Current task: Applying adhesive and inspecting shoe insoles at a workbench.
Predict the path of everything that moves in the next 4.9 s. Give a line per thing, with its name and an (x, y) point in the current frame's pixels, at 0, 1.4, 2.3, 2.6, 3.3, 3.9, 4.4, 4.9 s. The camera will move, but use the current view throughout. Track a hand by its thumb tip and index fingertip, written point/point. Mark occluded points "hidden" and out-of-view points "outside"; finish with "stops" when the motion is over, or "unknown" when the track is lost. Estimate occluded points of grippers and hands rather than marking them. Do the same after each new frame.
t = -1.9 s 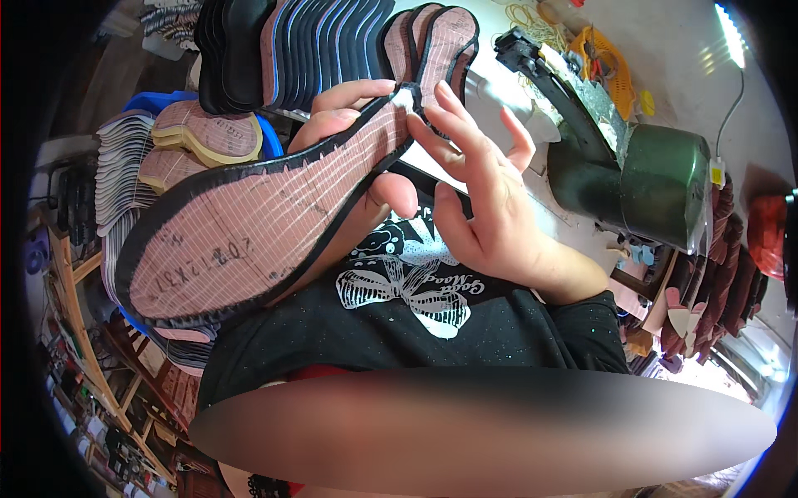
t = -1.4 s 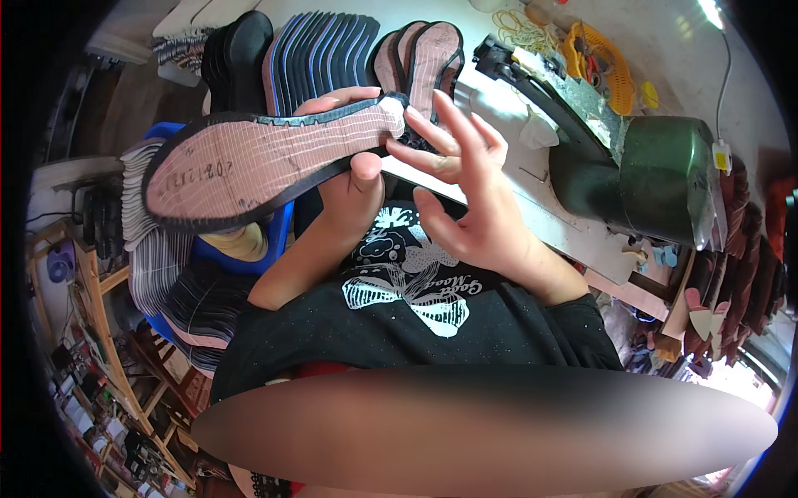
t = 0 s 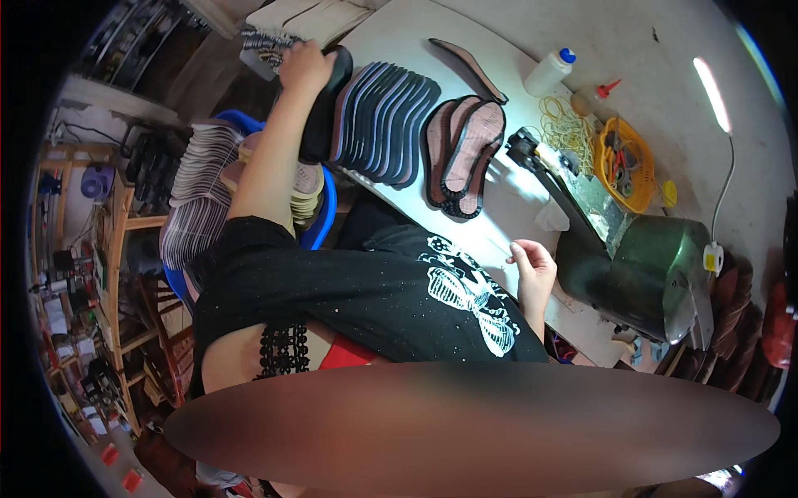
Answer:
black-edged pink insole: (324, 110) (360, 100) stops
black-edged pink insole: (414, 131) (472, 131) (490, 152) (494, 148) (507, 160) (513, 142) (515, 141) (489, 133)
left hand: (335, 56)/(317, 49) (506, 103)/(510, 94) (534, 142)/(531, 117) (534, 131)/(530, 111) (536, 130)/(525, 118) (536, 103)/(523, 97) (535, 135)/(534, 120) (525, 140)/(509, 121)
right hand: (515, 245)/(515, 246) (516, 160)/(503, 158) (524, 159)/(510, 168) (532, 158)/(515, 169) (543, 180)/(533, 175) (535, 176)/(518, 169) (549, 158)/(524, 153) (556, 158)/(528, 155)

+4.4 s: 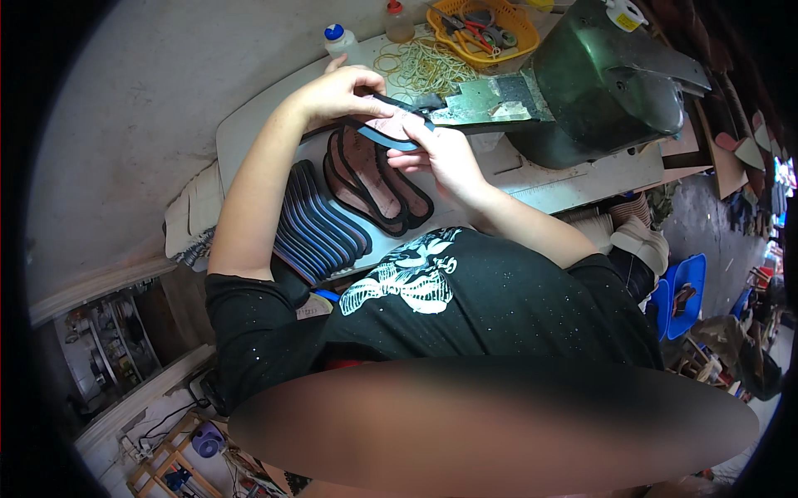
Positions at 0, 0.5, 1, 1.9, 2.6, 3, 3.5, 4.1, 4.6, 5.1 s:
black-edged pink insole: (391, 124) (353, 149) (369, 196) (400, 154) (390, 137) (393, 126) (370, 169) (414, 191) (411, 154) (343, 202)
left hand: (387, 115)/(376, 103) (387, 128)/(362, 130) (406, 135)/(381, 155) (402, 125)/(384, 125) (398, 128)/(406, 94) (388, 113)/(380, 103) (383, 137)/(368, 137) (407, 140)/(390, 164) (396, 127)/(370, 148) (315, 133)/(317, 156)
right hand: (411, 122)/(396, 138) (415, 115)/(401, 134) (419, 128)/(415, 142) (421, 136)/(414, 146) (412, 142)/(407, 152) (409, 140)/(395, 144) (413, 125)/(404, 139) (414, 164)/(411, 159) (450, 176)/(451, 186) (394, 199)/(404, 200)

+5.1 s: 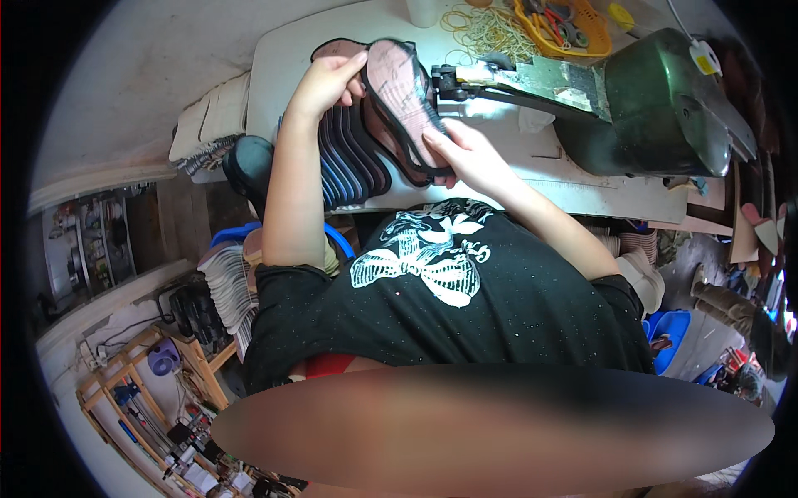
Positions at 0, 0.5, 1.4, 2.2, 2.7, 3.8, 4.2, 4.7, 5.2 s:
black-edged pink insole: (407, 106) (389, 98) stops
black-edged pink insole: hidden (360, 145) (372, 103) (447, 101) (449, 91) (466, 81) (458, 69) (437, 70) (400, 114)
left hand: (369, 57)/(362, 81) (369, 138)/(352, 135) (319, 80)/(361, 72) (462, 89)/(425, 54) (479, 95)/(422, 56) (449, 33)/(445, 39) (459, 55)/(467, 22) (450, 67)/(434, 56) (457, 81)/(432, 85)
right hand: (432, 142)/(441, 148) (379, 171)/(391, 164) (429, 134)/(426, 134) (463, 104)/(463, 116) (468, 134)/(468, 140) (483, 125)/(468, 131) (470, 85)/(453, 95) (477, 71)/(453, 83) (478, 71)/(459, 86)

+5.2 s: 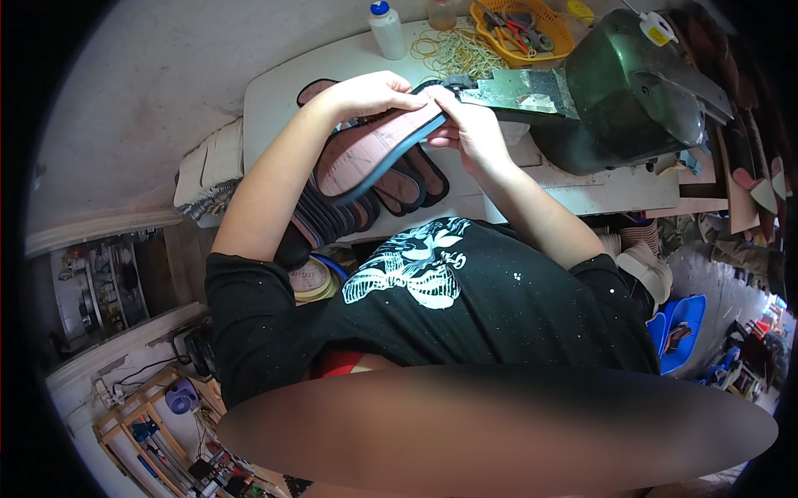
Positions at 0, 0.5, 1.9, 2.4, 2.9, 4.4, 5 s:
black-edged pink insole: (378, 147) (446, 154) (424, 91) (396, 100) (430, 148) (359, 151) (353, 149)
pink insole with blue-black edging: (397, 189) (397, 189) (397, 189) (397, 189) (397, 189) (397, 189) (321, 185)
left hand: (426, 107)/(404, 115) (436, 98)/(425, 128) (420, 79)/(425, 52) (406, 101)/(396, 101) (432, 114)/(414, 136) (335, 140)/(336, 132) (376, 185)/(372, 173)
right hand: (442, 95)/(429, 112) (449, 146)/(442, 144) (436, 109)/(422, 116) (446, 93)/(426, 106) (439, 116)/(440, 126) (397, 169)/(414, 173) (407, 167)/(411, 158)

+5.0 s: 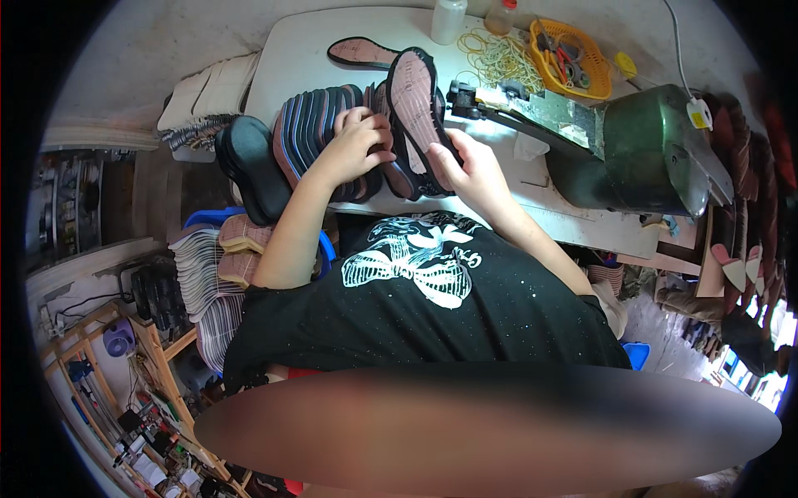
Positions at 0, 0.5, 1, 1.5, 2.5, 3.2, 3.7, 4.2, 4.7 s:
black-edged pink insole: (419, 115) (418, 139) stops
pink insole with blue-black edging: (384, 139) (362, 99) (436, 130) (455, 129) (459, 107) (457, 124) (480, 121) (491, 102) (486, 92)
left hand: (388, 159)/(387, 146) (403, 148)/(393, 139) (411, 71)/(426, 72) (436, 84)/(448, 86) (474, 109)/(452, 71) (456, 82)/(440, 70) (458, 69)/(448, 75) (471, 54)/(457, 56) (484, 68)/(478, 42)
right hand: (436, 151)/(439, 144) (408, 194)/(400, 164) (475, 152)/(458, 143) (476, 131)/(473, 133) (475, 151)/(470, 146) (475, 135)/(468, 138) (500, 150)/(489, 159) (505, 148)/(488, 153) (503, 117)/(483, 121)

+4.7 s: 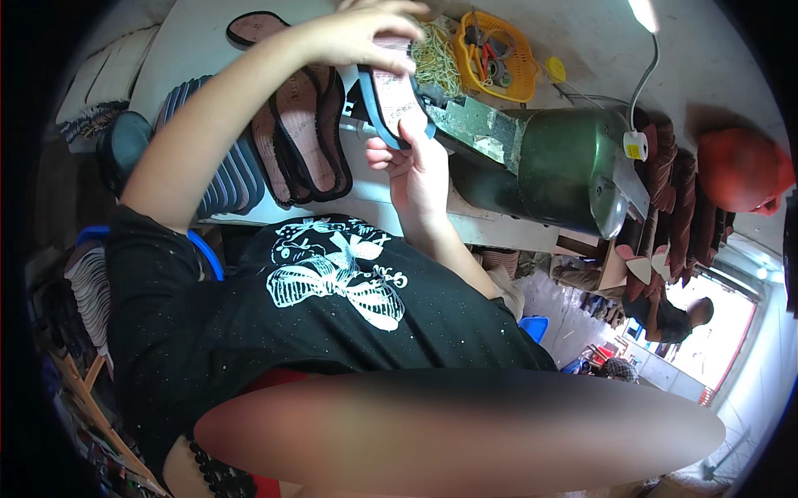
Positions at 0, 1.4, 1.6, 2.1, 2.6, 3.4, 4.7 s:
pink insole with blue-black edging: (395, 90) (374, 179) (394, 166) (387, 120) (386, 104) (364, 92) (342, 151)
left hand: (399, 63)/(399, 31) (403, 100)/(374, 127) (409, 92)/(373, 122) (400, 97)/(391, 81) (386, 83)/(364, 44) (365, 78)/(354, 60) (369, 118)/(338, 125)
right hand: (412, 123)/(386, 125) (416, 124)/(398, 124) (398, 193)/(390, 188) (400, 127)/(388, 118) (384, 144)/(371, 143) (410, 117)/(381, 122) (410, 109)/(388, 119)

